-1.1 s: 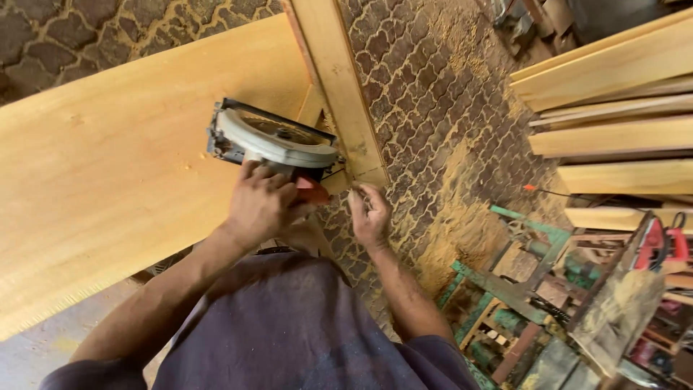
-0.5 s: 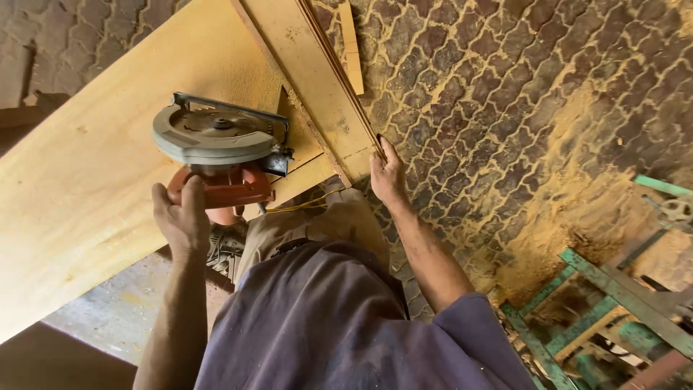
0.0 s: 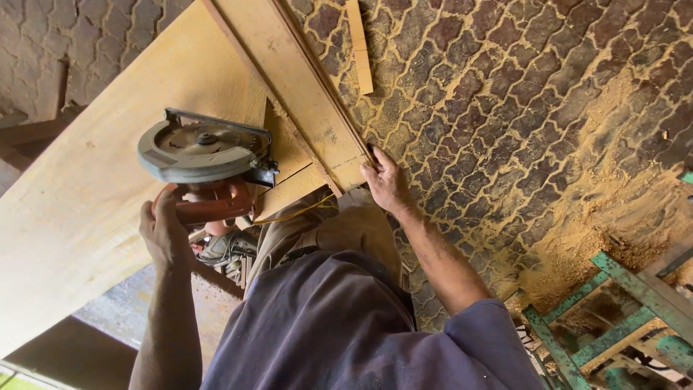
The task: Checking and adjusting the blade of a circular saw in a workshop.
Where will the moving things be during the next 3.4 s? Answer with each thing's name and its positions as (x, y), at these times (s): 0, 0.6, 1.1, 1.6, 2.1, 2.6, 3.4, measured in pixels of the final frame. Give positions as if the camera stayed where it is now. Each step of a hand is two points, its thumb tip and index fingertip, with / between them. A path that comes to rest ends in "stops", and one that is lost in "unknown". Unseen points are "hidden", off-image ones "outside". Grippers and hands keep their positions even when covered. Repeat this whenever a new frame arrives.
orange and silver circular saw: (208, 171) (207, 169) (202, 166) (176, 163) (207, 185) (406, 228) (353, 200)
left hand: (167, 194)/(175, 192) (166, 194)/(175, 193) (131, 218)/(164, 208) (173, 215)/(183, 226) (184, 190)/(171, 186) (249, 132)/(216, 109) (244, 126)/(206, 98)
right hand: (364, 165)/(370, 144) (362, 164)/(372, 141) (166, 252)/(146, 213) (156, 221)/(157, 180) (208, 249)/(223, 212) (402, 266)/(418, 253) (336, 248)/(355, 235)

